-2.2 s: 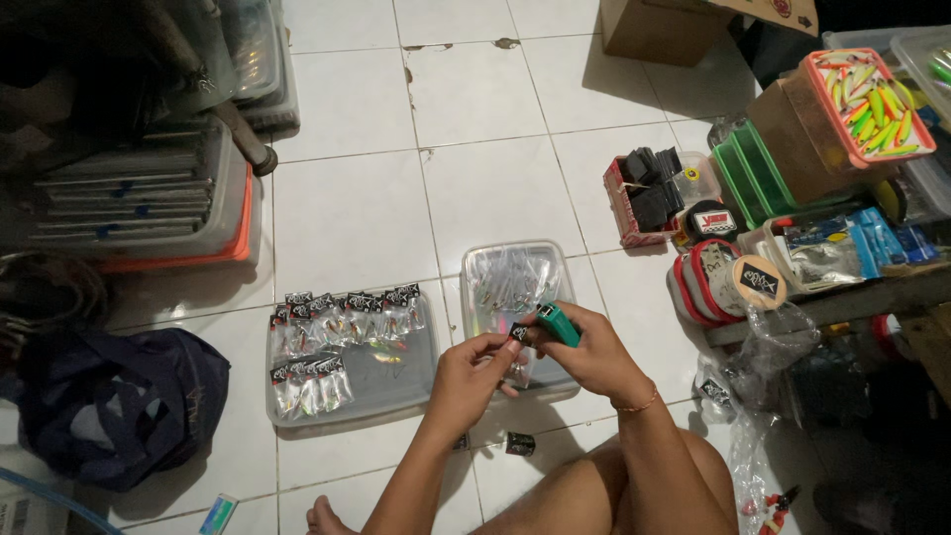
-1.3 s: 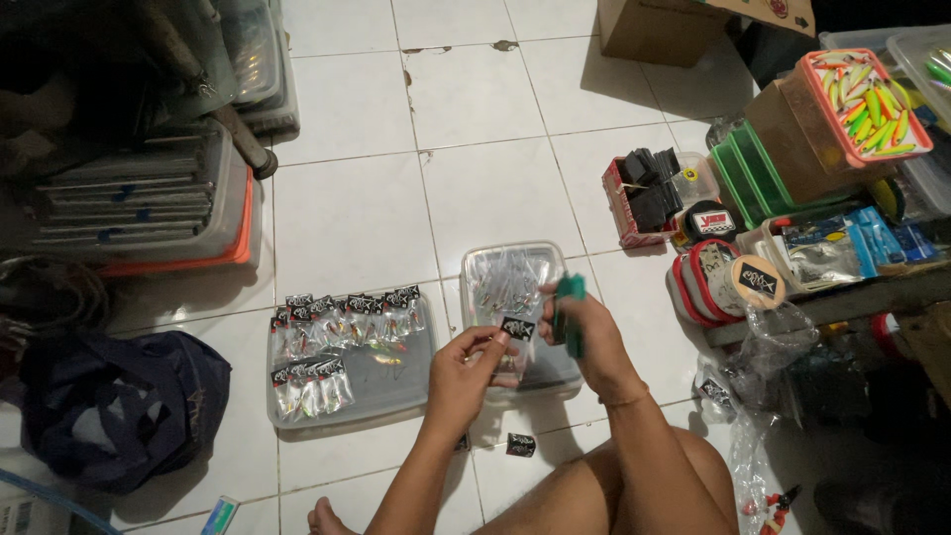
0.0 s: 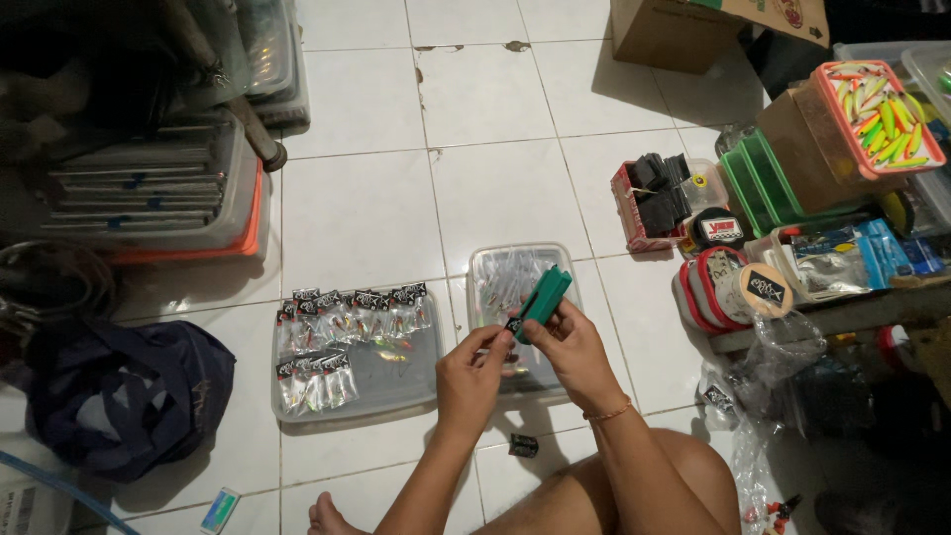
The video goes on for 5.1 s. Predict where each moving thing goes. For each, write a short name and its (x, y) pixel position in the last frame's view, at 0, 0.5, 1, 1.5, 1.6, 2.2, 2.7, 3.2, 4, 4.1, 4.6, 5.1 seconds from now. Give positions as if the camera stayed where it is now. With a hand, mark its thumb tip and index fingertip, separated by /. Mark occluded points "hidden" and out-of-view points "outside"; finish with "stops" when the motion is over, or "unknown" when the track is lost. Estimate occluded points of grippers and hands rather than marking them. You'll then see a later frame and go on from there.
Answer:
green stapler: (541, 302) (537, 307) (589, 301) (539, 308) (522, 309) (515, 314) (515, 342) (459, 440) (581, 329) (601, 321) (587, 329) (578, 335)
lure packet with black header: (508, 343) (509, 349) (452, 317) (330, 371) (324, 371) (334, 375) (342, 379) stops
clear bag with fishing lure: hidden hidden hidden hidden hidden hidden (495, 335) (482, 355) (504, 356) (506, 364) (519, 364) (524, 366)
left hand: (508, 333)/(510, 331) (504, 338)/(509, 336) (451, 318)/(446, 309) (328, 377)/(316, 357) (334, 379)/(318, 361) (359, 360)/(345, 350) (481, 327)/(488, 315) (463, 327)/(498, 317) (485, 337)/(484, 332) (503, 342)/(500, 336) (519, 352)/(524, 347) (522, 353)/(528, 349)
right hand: (521, 322)/(524, 297) (515, 324)/(521, 304) (577, 277)/(571, 280) (524, 317)/(535, 299) (514, 326)/(516, 292) (497, 328)/(529, 287) (500, 357)/(505, 331) (470, 432)/(465, 418) (550, 337)/(549, 324) (562, 320)/(562, 313) (554, 336)/(554, 330) (543, 344)/(543, 338)

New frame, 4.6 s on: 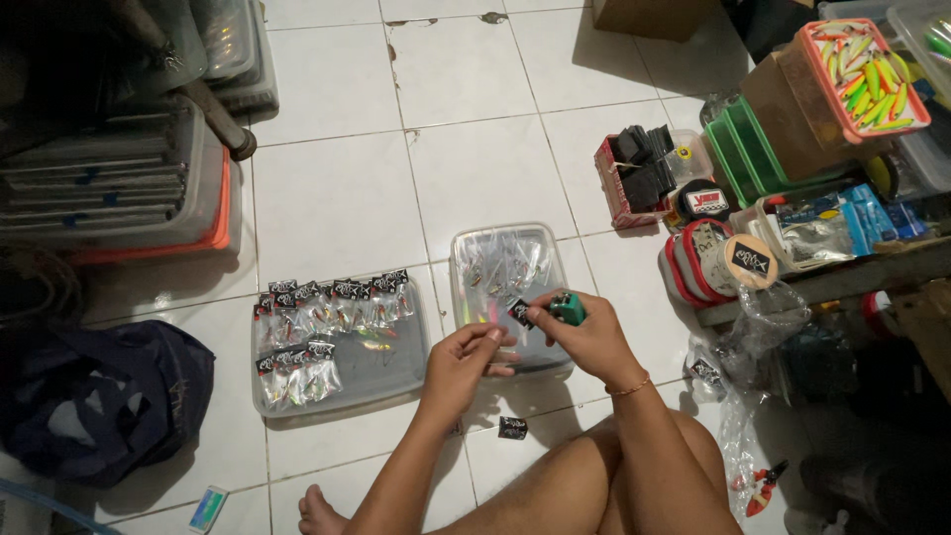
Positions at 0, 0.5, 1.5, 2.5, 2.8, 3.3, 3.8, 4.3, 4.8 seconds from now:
green stapler: (566, 308) (556, 314) (552, 315) (558, 309) (551, 294) (535, 294) (527, 299) (541, 299) (433, 429)
clear bag with fishing lure: (499, 346) (504, 348) (502, 344) (495, 340) (496, 339) (493, 340) (494, 341) (446, 330) (320, 371)
black header card: (522, 312) (515, 323) (505, 321) (497, 316) (496, 314) (494, 312) (497, 315) (452, 307) (323, 349)
left hand: (498, 334)/(504, 329) (501, 335)/(508, 330) (492, 328)/(491, 326) (481, 324)/(484, 323) (479, 320)/(481, 321) (480, 321)/(481, 318) (489, 325)/(488, 322) (438, 328)/(442, 324) (322, 363)/(306, 355)
right hand: (532, 316)/(532, 309) (522, 324)/(521, 319) (517, 327)/(520, 318) (567, 282)/(537, 287) (574, 275)/(536, 270) (516, 314)/(526, 274) (511, 317)/(517, 289) (504, 305)/(510, 287) (457, 415)/(450, 418)

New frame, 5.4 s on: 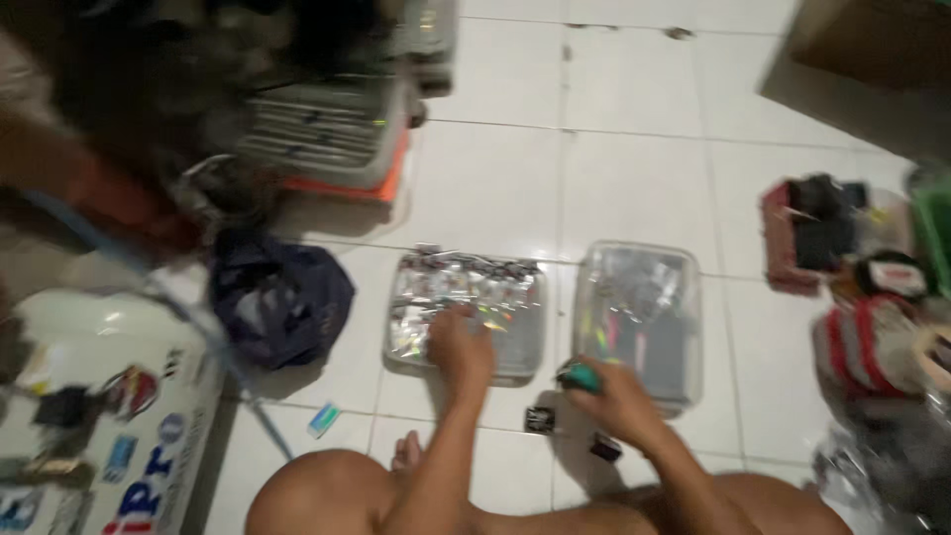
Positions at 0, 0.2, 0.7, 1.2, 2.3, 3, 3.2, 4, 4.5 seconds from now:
green stapler: (580, 377) (636, 341) (666, 294) (650, 297) (690, 355) (663, 356) (661, 363) stops
clear bag with fishing lure: hidden hidden hidden hidden (636, 369) (589, 384) (600, 384) stops
black header card: hidden (613, 340) (639, 301) hidden hidden (609, 345) (608, 353) stops
left hand: (476, 328)/(474, 316) (520, 344)/(513, 336) (533, 343)/(526, 339) (535, 339)/(531, 334) (632, 346)/(636, 343) (584, 372)/(588, 373) (604, 374)/(606, 372) (595, 366)/(599, 366) (596, 366)/(599, 368)
right hand: (571, 395)/(567, 366) (607, 361)/(618, 346) (628, 298)/(659, 295) (622, 299)/(656, 299) (639, 361)/(661, 370) (621, 347)/(621, 341) (617, 357)/(618, 351) stops

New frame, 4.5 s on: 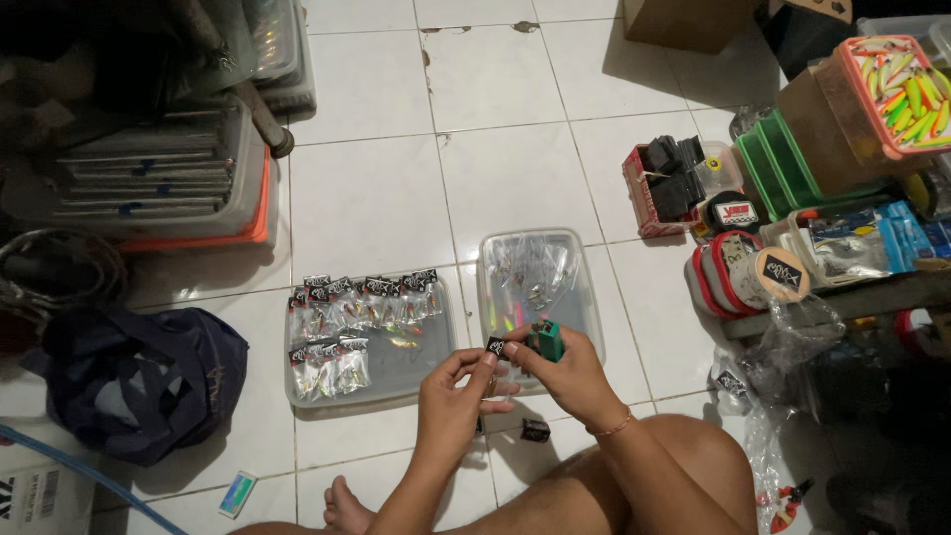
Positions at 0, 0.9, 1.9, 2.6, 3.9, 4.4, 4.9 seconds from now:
green stapler: (547, 340) (540, 314) (534, 321) (470, 423) (562, 292) (565, 336) (616, 310)
clear bag with fishing lure: (498, 374) (493, 370) (495, 369) (358, 368) stops
black header card: (498, 348) (495, 343) (502, 342) (357, 348) (365, 345) stops
black header card: hidden hidden hidden hidden (542, 289) (561, 296) (586, 304)
left hand: (491, 359)/(496, 360) (485, 354)/(489, 349) (489, 356)/(491, 351) (361, 361)/(350, 362) (448, 348)/(446, 333) (511, 313)/(546, 304) (538, 339)/(540, 338)
right hand: (508, 346)/(509, 344) (539, 328)/(519, 300) (523, 331)/(518, 315) (471, 434)/(464, 416) (537, 296)/(553, 311) (535, 347)/(536, 330) (579, 311)/(594, 319)

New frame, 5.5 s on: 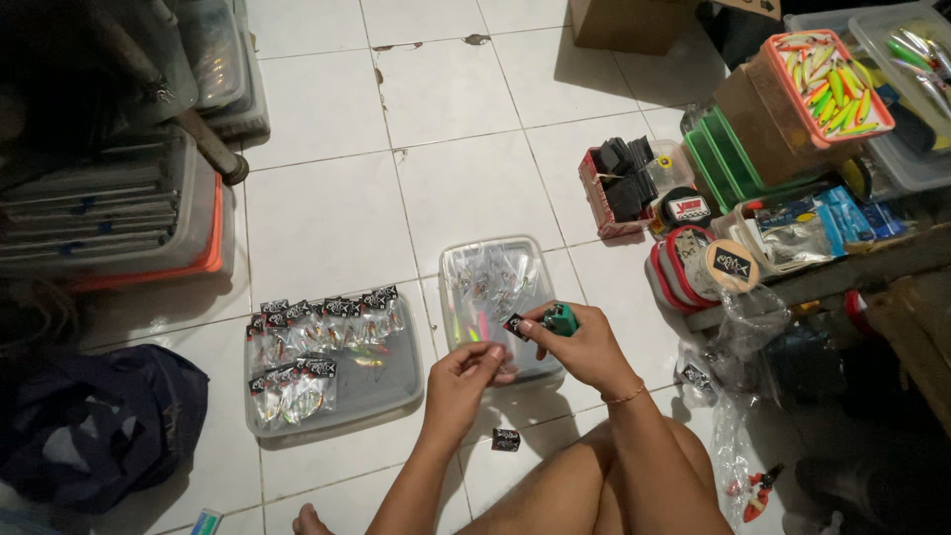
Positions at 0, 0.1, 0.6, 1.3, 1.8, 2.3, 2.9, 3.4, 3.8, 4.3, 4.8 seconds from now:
green stapler: (560, 320) (560, 319) (555, 322) (547, 328) (549, 321) (545, 319) (536, 294) (509, 312) (510, 311) (490, 356) (438, 438)
clear bag with fishing lure: (499, 361) (501, 362) (505, 366) (503, 372) (497, 364) (492, 363) (483, 358) (483, 359) (487, 361) (395, 350) (320, 384)
black header card: (516, 324) (516, 323) (515, 332) (510, 342) (500, 335) (497, 335) (484, 329) (484, 333) (485, 334) (398, 326) (322, 361)
left hand: (498, 352)/(503, 349) (500, 354)/(510, 347) (496, 351)/(509, 345) (501, 352)/(511, 351) (488, 345)/(496, 344) (483, 341)/(485, 339) (471, 339)/(473, 336) (476, 341)/(478, 335) (477, 342)/(480, 335) (387, 342)/(382, 335) (302, 389)/(309, 382)
right hand: (523, 324)/(524, 327) (524, 322)/(526, 326) (520, 330)/(521, 333) (513, 339)/(516, 339) (517, 327)/(511, 329) (511, 329)/(512, 321) (538, 297)/(517, 286) (497, 330)/(493, 310) (497, 324)/(495, 313) (472, 381)/(476, 345) (458, 427)/(446, 428)

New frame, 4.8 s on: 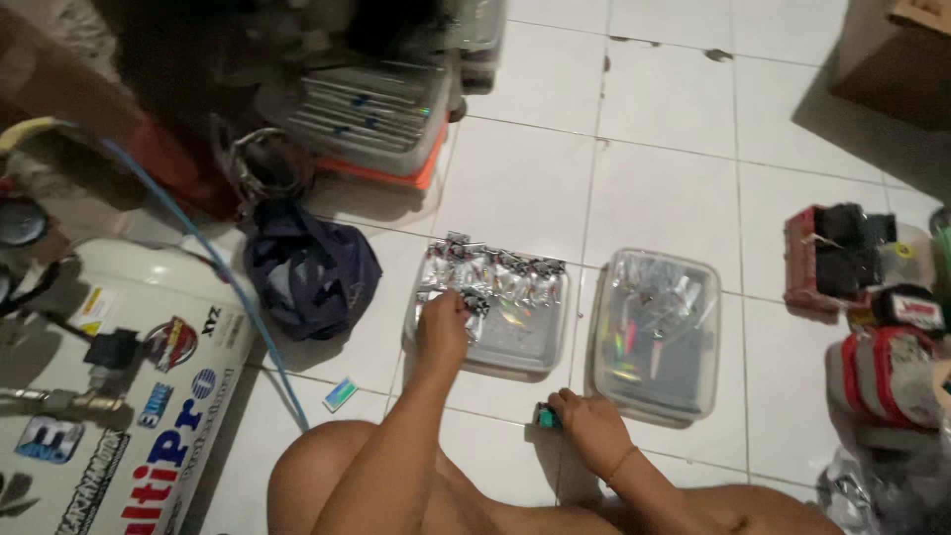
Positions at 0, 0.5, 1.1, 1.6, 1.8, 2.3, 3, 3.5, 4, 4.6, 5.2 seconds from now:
green stapler: (547, 418) (557, 410) (709, 338) (709, 335) (708, 339) (710, 337) (697, 352) (683, 353) (683, 355) (672, 360) (683, 359)
clear bag with fishing lure: hidden hidden hidden hidden hidden (642, 335) (611, 368) (602, 368) (609, 375) stops
black header card: hidden hidden (680, 329) (681, 329) (684, 329) (687, 332) (660, 332) (651, 332) (648, 336) (641, 343) (653, 336)
left hand: (452, 320)/(461, 317) (482, 334)/(474, 313) (587, 343)/(580, 331) (658, 367)/(643, 331) (665, 351)/(646, 319) (639, 318)/(653, 315) (608, 361)/(601, 360) (603, 366)/(599, 371) (615, 369)/(614, 370) (612, 355)/(615, 357) (612, 354)/(622, 356)
right hand: (570, 417)/(558, 412) (567, 422)/(565, 414) (675, 329)/(684, 336) (677, 333)/(682, 340) (681, 341)/(689, 342) (682, 343)/(692, 309) (656, 341)/(656, 351) (644, 344)/(647, 351) (644, 343)/(646, 362) (634, 352)/(641, 360) (646, 346)/(648, 352)

